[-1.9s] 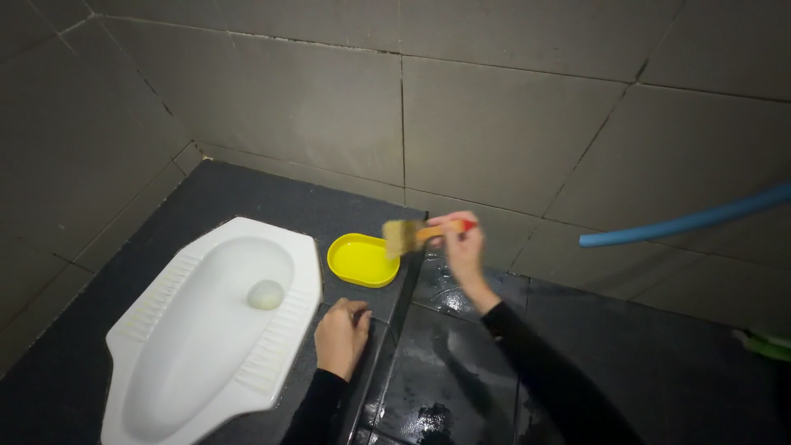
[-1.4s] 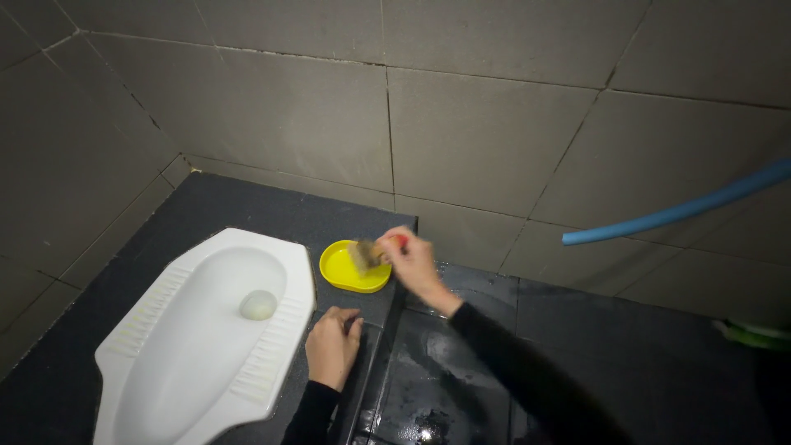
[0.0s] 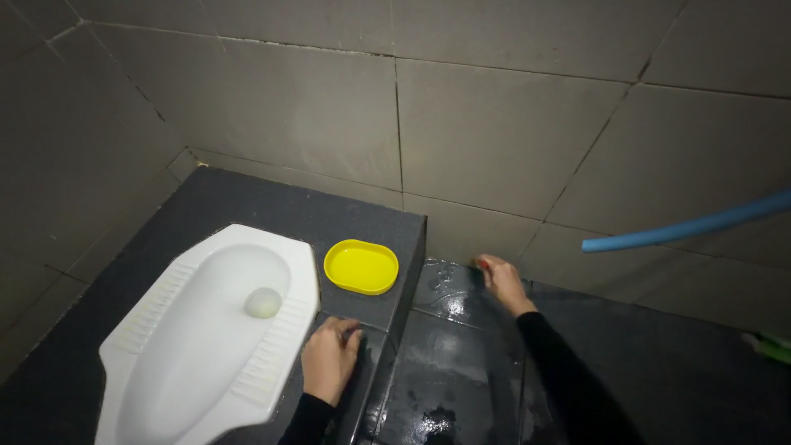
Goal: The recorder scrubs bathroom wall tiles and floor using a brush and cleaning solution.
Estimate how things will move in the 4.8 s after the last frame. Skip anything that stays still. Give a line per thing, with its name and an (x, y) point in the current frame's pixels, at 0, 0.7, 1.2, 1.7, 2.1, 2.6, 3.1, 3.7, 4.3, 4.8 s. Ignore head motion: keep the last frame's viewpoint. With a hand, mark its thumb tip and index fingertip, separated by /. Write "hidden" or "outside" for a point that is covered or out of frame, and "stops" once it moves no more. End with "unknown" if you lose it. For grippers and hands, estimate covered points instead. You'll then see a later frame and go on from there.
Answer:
paintbrush with red-tipped wooden handle: (478, 263) (474, 277) (475, 267) (538, 246) (532, 239) (485, 263) (455, 246) (530, 258) (508, 256) (485, 280)
left hand: (359, 331)/(356, 324) (359, 333)/(356, 326) (375, 330)/(372, 322) (397, 313)/(397, 310) (392, 291)/(396, 287) (378, 289)/(380, 287) (373, 296)/(374, 294) (376, 298)/(377, 296) (383, 302)/(384, 300) (381, 306)/(382, 303)
right hand: (482, 265)/(475, 254) (487, 297)/(473, 283) (489, 283)/(472, 266) (553, 272)/(548, 264) (547, 253)/(548, 245) (505, 279)/(493, 261) (471, 265)/(462, 240) (551, 288)/(543, 258) (531, 284)/(518, 259) (494, 290)/(492, 281)

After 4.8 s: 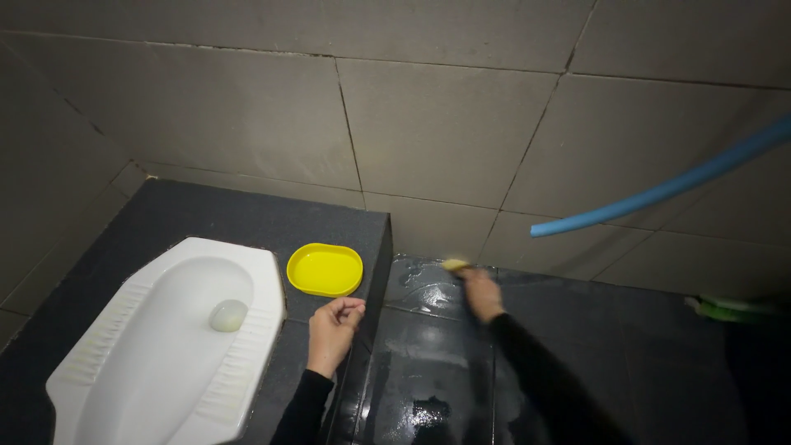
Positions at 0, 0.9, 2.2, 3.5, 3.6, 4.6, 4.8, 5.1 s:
paintbrush with red-tipped wooden handle: (465, 272) (480, 301) (338, 269) (344, 241) (355, 241) (408, 244) (403, 233) (394, 276)
left hand: (360, 307)/(360, 304) (363, 309)/(363, 306) (347, 321)/(347, 317) (359, 315)/(357, 311) (357, 315)/(355, 311) (352, 327)/(349, 322) (351, 326)/(349, 321) (358, 322)/(355, 318)
right hand: (474, 280)/(472, 272) (482, 312)/(489, 315) (348, 271)/(351, 267) (355, 254)/(354, 245) (367, 248)/(363, 237) (411, 253)/(411, 246) (408, 249)/(410, 241) (406, 288)/(404, 279)

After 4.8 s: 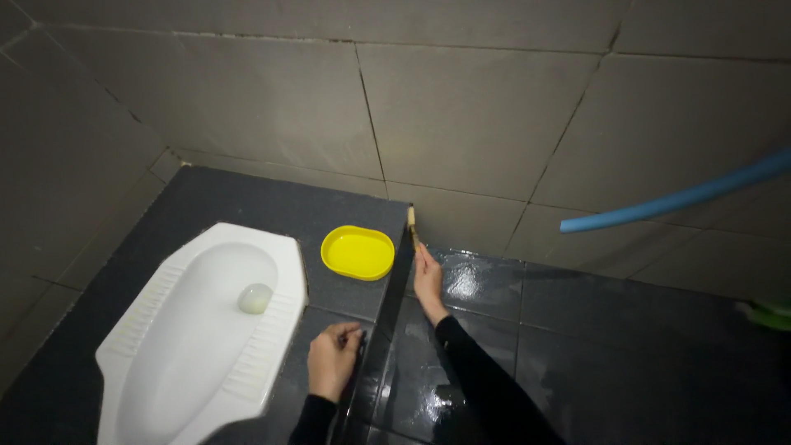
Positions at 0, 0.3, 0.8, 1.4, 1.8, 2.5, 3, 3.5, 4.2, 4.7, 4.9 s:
paintbrush with red-tipped wooden handle: (415, 237) (405, 281) (400, 264) (412, 258) (402, 282) (415, 298) (410, 247) (398, 287) (445, 288) (401, 308) (400, 319)
left hand: (359, 335)/(357, 330) (365, 332)/(363, 327) (371, 336)/(369, 329) (369, 335)/(367, 328) (375, 337)/(373, 330) (376, 335)/(374, 328) (376, 336)/(374, 330) (377, 337)/(374, 330) (362, 339)/(362, 331) stops
right hand: (420, 254)/(422, 246) (416, 294)/(415, 285) (408, 283)/(408, 276) (418, 277)/(418, 268) (409, 299)/(410, 289) (420, 307)/(418, 298) (414, 269)/(415, 262) (408, 300)/(408, 285) (446, 302)/(443, 298) (412, 321)/(400, 323) (411, 324)/(400, 332)

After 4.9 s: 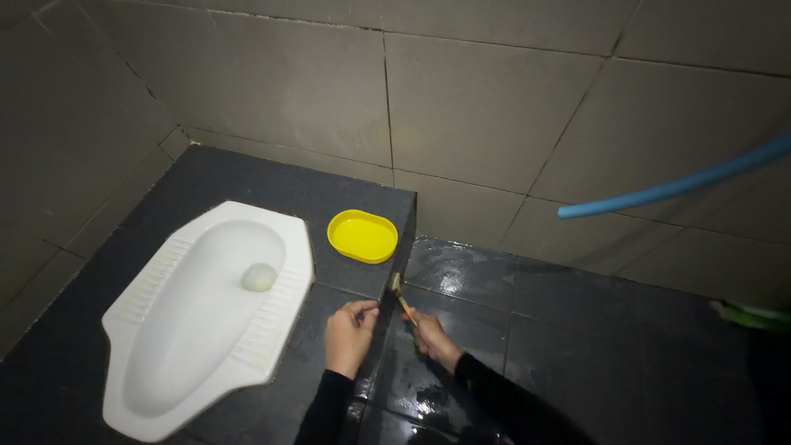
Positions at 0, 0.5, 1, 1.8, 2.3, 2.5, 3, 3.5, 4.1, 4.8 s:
paintbrush with red-tipped wooden handle: (403, 302) (398, 306) (440, 258) (365, 233) (421, 300) (391, 348) (389, 336) (400, 298) (432, 293) (437, 250)
left hand: (373, 311)/(370, 304) (373, 313)/(371, 307) (361, 308)/(360, 302) (351, 313)/(350, 308) (351, 311)/(349, 306) (353, 312)/(352, 307) (356, 314)/(354, 309) (362, 314)/(360, 308) (350, 308)/(353, 303) (359, 304)/(361, 300)
right hand: (413, 307)/(402, 314) (409, 313)/(397, 327) (445, 271)/(444, 273) (380, 240)/(382, 237) (426, 321)/(426, 311) (398, 365)/(395, 356) (394, 344)/(390, 343) (403, 318)/(397, 314) (446, 298)/(449, 296) (442, 251)/(441, 248)

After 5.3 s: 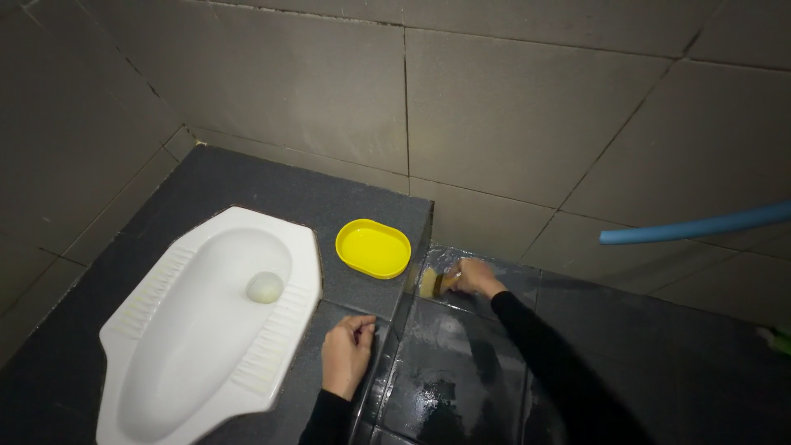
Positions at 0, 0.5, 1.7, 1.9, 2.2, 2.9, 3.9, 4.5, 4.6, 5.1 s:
paintbrush with red-tipped wooden handle: (444, 282) (447, 263) (563, 243) (568, 234) (554, 211) (599, 203) (498, 231) (376, 232) (375, 232) (555, 133)
right hand: (454, 275)/(460, 266) (450, 272)/(454, 266) (574, 249)/(576, 246) (582, 243)/(583, 240) (571, 221)/(572, 218) (616, 218)/(610, 219) (507, 244)/(508, 239) (387, 226)/(388, 224) (387, 225)/(389, 224) (564, 133)/(553, 128)

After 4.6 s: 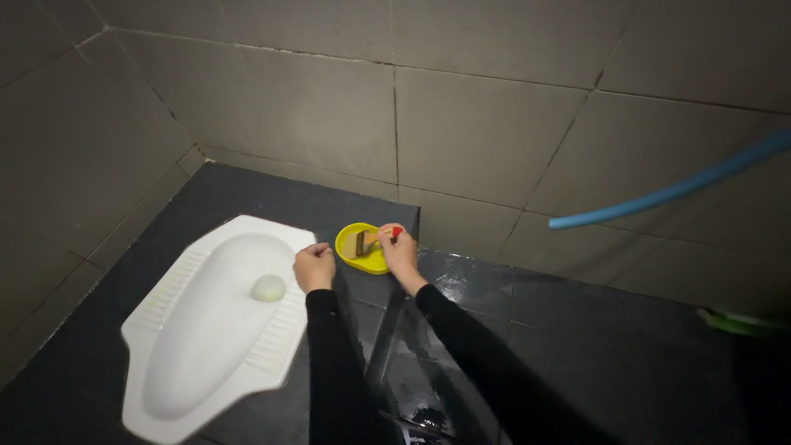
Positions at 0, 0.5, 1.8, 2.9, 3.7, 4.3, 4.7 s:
paintbrush with red-tipped wooden handle: (370, 239) (513, 144) (591, 186) (576, 201) (612, 159) (671, 153) (623, 179)
left hand: (327, 250)/(325, 246) (342, 232)/(339, 229) (390, 215)/(387, 211) (394, 217)/(390, 212) (408, 211)/(404, 207) stops
right hand: (380, 232)/(382, 231) (519, 144)/(511, 141) (602, 185)/(597, 173) (606, 207)/(602, 201) (672, 177)/(662, 168) (705, 183)/(701, 171) (672, 196)/(675, 185)

